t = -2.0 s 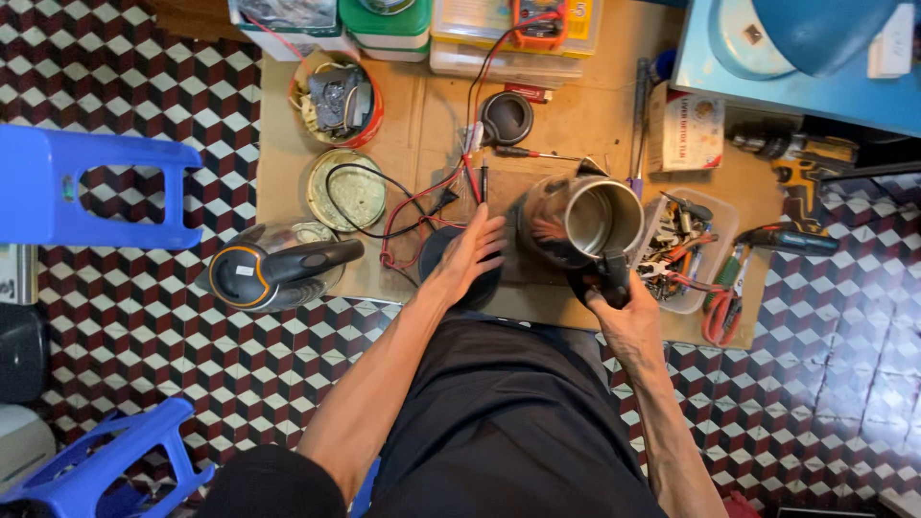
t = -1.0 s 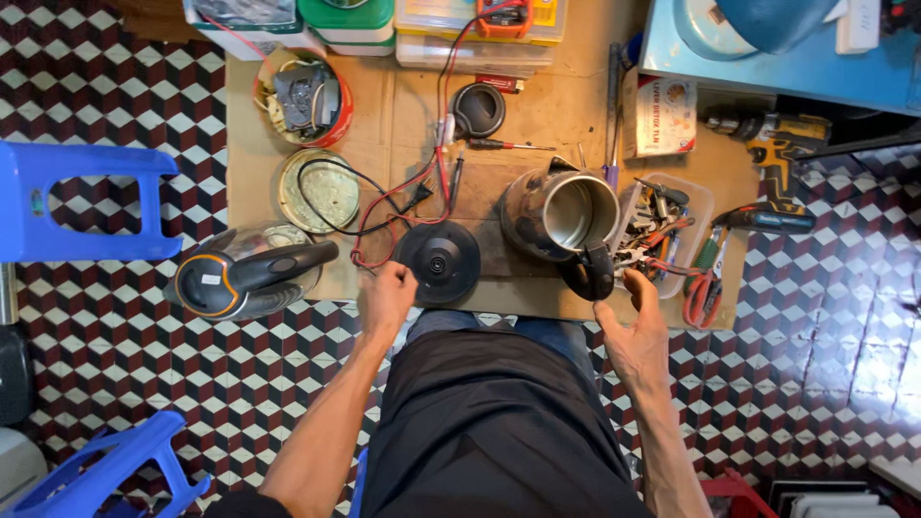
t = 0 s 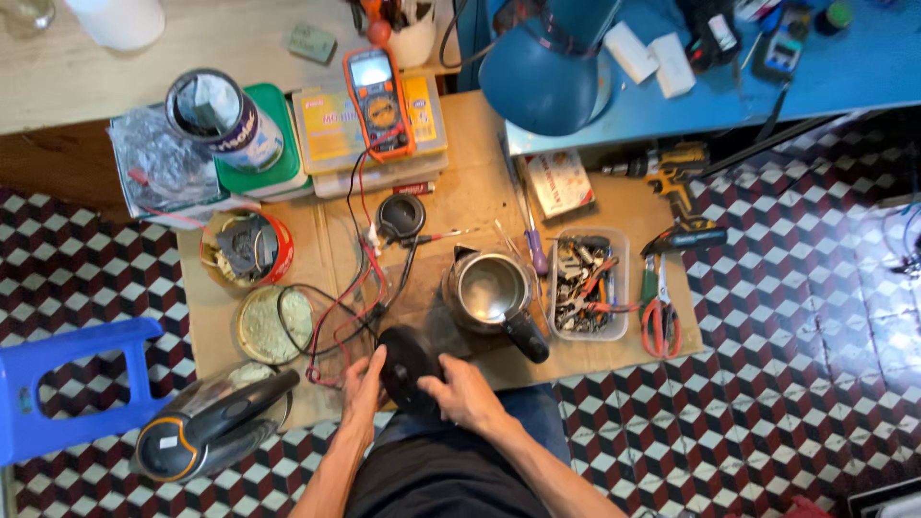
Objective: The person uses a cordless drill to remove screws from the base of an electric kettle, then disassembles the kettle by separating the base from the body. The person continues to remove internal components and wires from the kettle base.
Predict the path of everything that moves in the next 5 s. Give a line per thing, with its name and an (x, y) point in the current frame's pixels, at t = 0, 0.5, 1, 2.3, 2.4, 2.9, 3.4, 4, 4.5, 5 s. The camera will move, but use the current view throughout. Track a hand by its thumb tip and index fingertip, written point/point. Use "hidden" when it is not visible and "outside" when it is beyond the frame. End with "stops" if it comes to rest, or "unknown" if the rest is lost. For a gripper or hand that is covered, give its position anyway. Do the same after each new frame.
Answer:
steel electric kettle with black handle: (486, 292) (486, 292) (486, 292) (492, 264) (498, 265) (499, 267) (502, 265) (501, 265) (490, 260) (490, 252)
round black kettle power base with cord: (409, 370) (403, 321) (412, 312) (434, 327) (437, 329) (418, 325) stops
round black kettle lid with steel rim: (401, 216) (401, 216) (401, 216) (401, 216) (401, 216) (401, 216) (401, 216) (401, 216) (415, 193) (416, 200)
left hand: (379, 352)/(372, 358) (387, 305)/(391, 285) (384, 268)/(384, 261) (409, 305)/(395, 290) (414, 311)/(402, 297) (470, 279)/(450, 255) (489, 289)/(465, 260) (479, 283)/(461, 264) (425, 220)/(400, 176) (428, 219)/(405, 184)
right hand: (423, 382)/(440, 367) (425, 331)/(437, 322) (422, 322)/(424, 309) (539, 314)/(552, 292) (544, 314)/(558, 295) (561, 310)/(552, 295) (566, 311)/(551, 300) (563, 321)/(557, 304) (524, 325)/(540, 291) (521, 320)/(539, 282)

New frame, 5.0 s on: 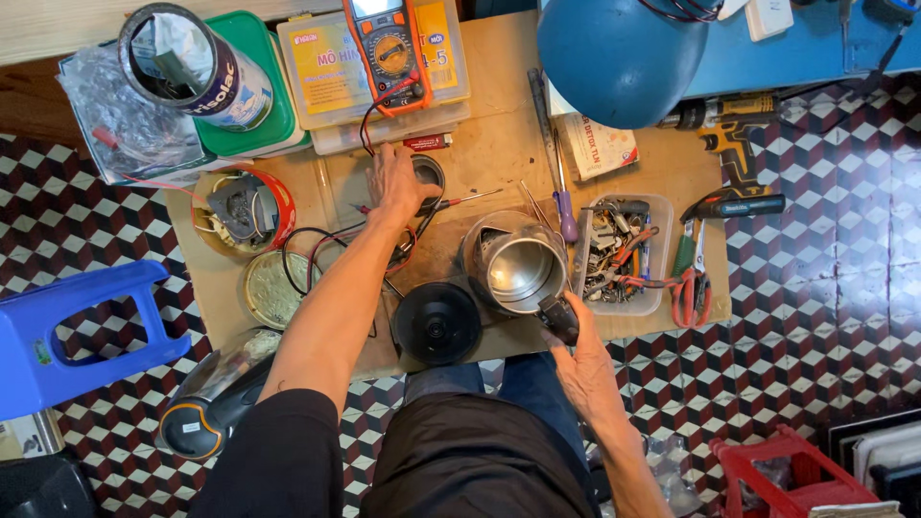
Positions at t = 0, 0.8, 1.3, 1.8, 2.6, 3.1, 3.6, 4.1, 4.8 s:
round black kettle lid with steel rim: (423, 178) (506, 296) (527, 292) (529, 295) (542, 300) (549, 291) (544, 301) (540, 306) (537, 306)
left hand: (436, 194)/(409, 154) (491, 266)/(481, 234) (513, 265)/(497, 232) (515, 268)/(499, 233) (550, 303)/(524, 234) (555, 301)/(522, 233) (554, 299)/(517, 234) (547, 299)/(520, 236) (548, 293)/(512, 235)
right hand: (547, 333)/(569, 290) (535, 326)/(557, 283) (532, 325)/(555, 281) (529, 331)/(566, 277) (532, 318)/(557, 272) (537, 321)/(564, 274) (532, 319)/(563, 263) (550, 306)/(556, 267) (548, 302)/(552, 268)

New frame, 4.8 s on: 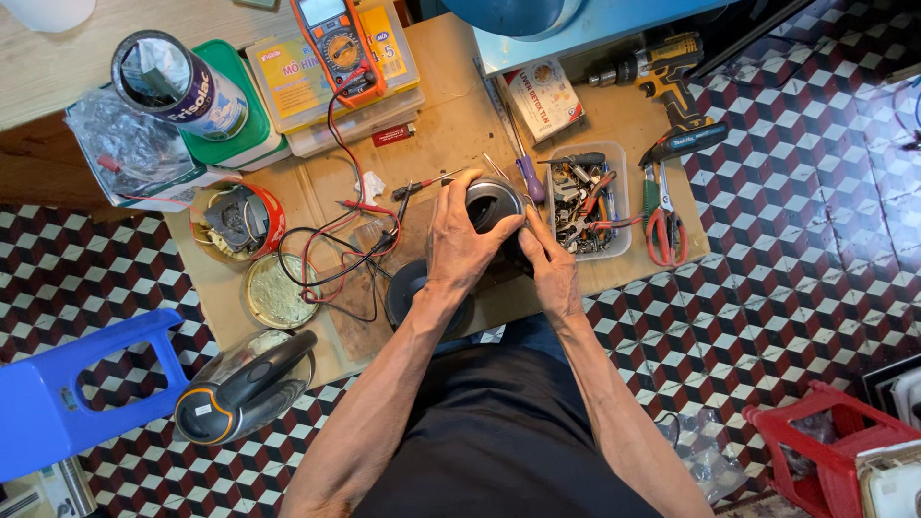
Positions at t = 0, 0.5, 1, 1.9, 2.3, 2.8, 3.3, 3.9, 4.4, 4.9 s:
steel electric kettle with black handle: (491, 219) (492, 214) (488, 212) (509, 189) (508, 188) (508, 195) (507, 197) (506, 201) stops
round black kettle lid with steel rim: (491, 209) (492, 204) (489, 201) (506, 184) (507, 186) (507, 191) (505, 194) (500, 199) stops
left hand: (517, 219)/(476, 172) (518, 217)/(477, 167) (517, 211)/(471, 176) (508, 223)/(527, 148) (519, 225)/(525, 152) (515, 228)/(520, 161) (508, 242)/(528, 171) (508, 241)/(520, 174) (508, 242)/(522, 179) (511, 249)/(527, 184)
right hand: (524, 233)/(528, 209) (524, 231)/(528, 206) (535, 230)/(530, 206) (548, 153)/(539, 169) (547, 156)/(538, 170) (552, 164)/(543, 172) (557, 161)/(545, 171) (553, 162)/(544, 171) (541, 207)/(572, 205) (531, 208)/(575, 203)

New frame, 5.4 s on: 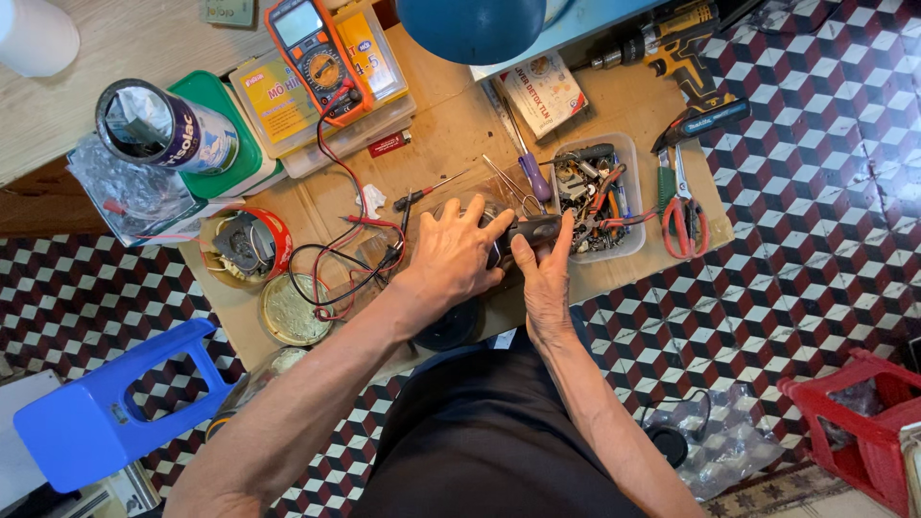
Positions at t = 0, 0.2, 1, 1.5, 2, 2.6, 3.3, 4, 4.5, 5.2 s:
left hand: (496, 278)/(512, 212) (499, 286)/(500, 208) (482, 288)/(488, 216) (489, 289)/(495, 212) (491, 289)/(502, 218) (529, 249)/(444, 212) (533, 235)/(463, 209) (532, 230)/(465, 223) (511, 235)/(467, 230) (507, 229)/(462, 232)
right hand: (519, 241)/(567, 212) (519, 240)/(565, 210) (543, 225)/(556, 206) (543, 225)/(564, 206) (527, 257)/(528, 215) (537, 256)/(532, 223) (537, 258)/(538, 233) (539, 256)/(543, 233) (538, 258)/(538, 226) (531, 235)/(528, 225)

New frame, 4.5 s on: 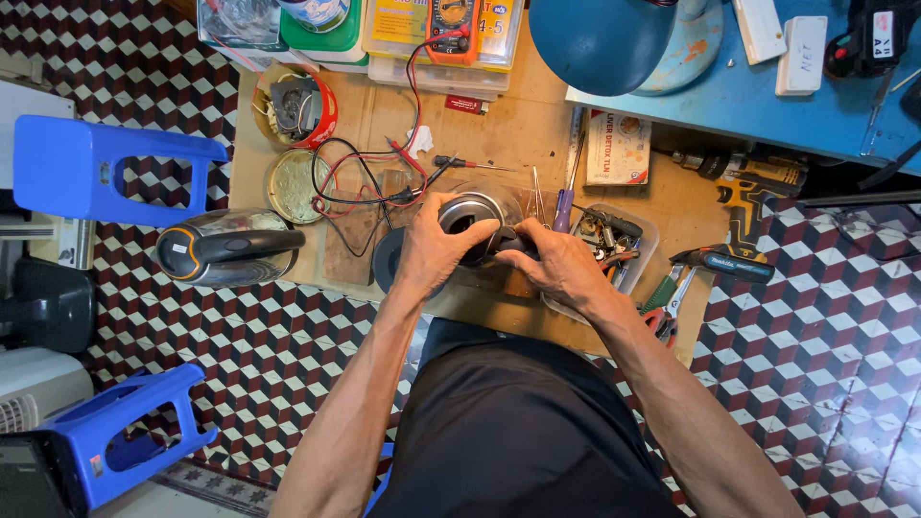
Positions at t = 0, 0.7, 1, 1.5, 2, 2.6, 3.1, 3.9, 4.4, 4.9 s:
round black kettle lid with steel rim: (469, 223) (468, 219) (470, 218) (471, 211) (470, 211) (470, 208) (472, 205) (477, 222) (491, 212) (493, 213)
left hand: (491, 223)/(461, 199) (491, 216)/(455, 197) (492, 218)/(456, 193) (493, 212)/(457, 179) (492, 208)/(458, 180) (493, 199)/(459, 181) (494, 194)/(463, 178) (477, 259)/(480, 187) (510, 218)/(495, 179) (518, 204)/(513, 199)
right hand: (502, 258)/(520, 234) (510, 237)/(513, 228) (510, 235)/(512, 230) (512, 234)/(513, 228) (511, 232)/(511, 225) (511, 233)/(511, 227) (498, 251)/(508, 220) (503, 256)/(512, 217) (524, 238)/(532, 197) (519, 233)/(532, 194)

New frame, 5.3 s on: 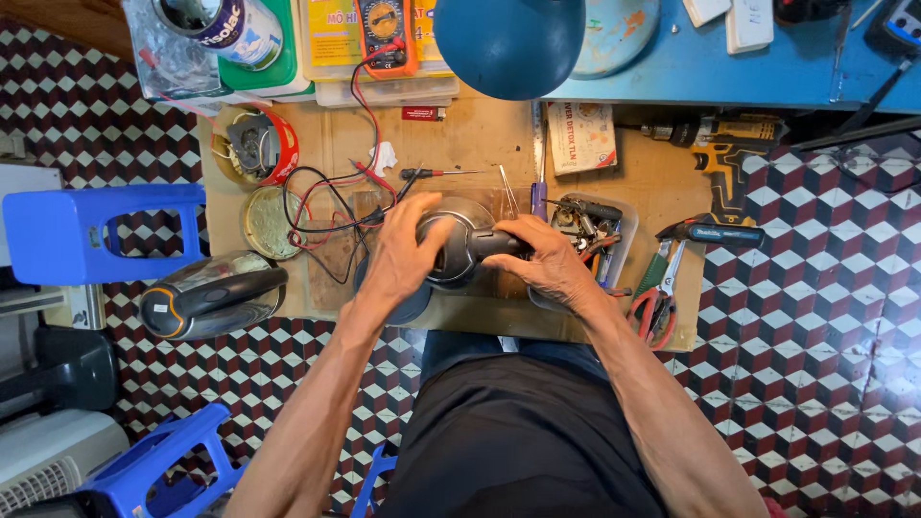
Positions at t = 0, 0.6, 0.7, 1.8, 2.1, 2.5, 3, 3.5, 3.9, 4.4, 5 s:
steel electric kettle with black handle: (463, 242) (456, 250) (455, 250) (445, 261) (445, 261) (458, 246) (462, 246) (458, 250) stops
left hand: (447, 227)/(435, 196) (450, 299)/(423, 214) (449, 298)/(424, 214) (447, 315)/(359, 256) (446, 334)/(369, 281) (477, 290)/(445, 244) (459, 281)/(421, 248) (454, 288)/(417, 268) (456, 305)/(421, 282) (421, 291)/(392, 261) (457, 293)/(424, 264)
right hand: (488, 266)/(496, 228) (478, 272)/(479, 240) (478, 272)/(479, 240) (395, 223)/(394, 142) (380, 245)/(385, 186) (504, 233)/(502, 204) (504, 280)/(496, 244) (480, 310)/(484, 275) stops

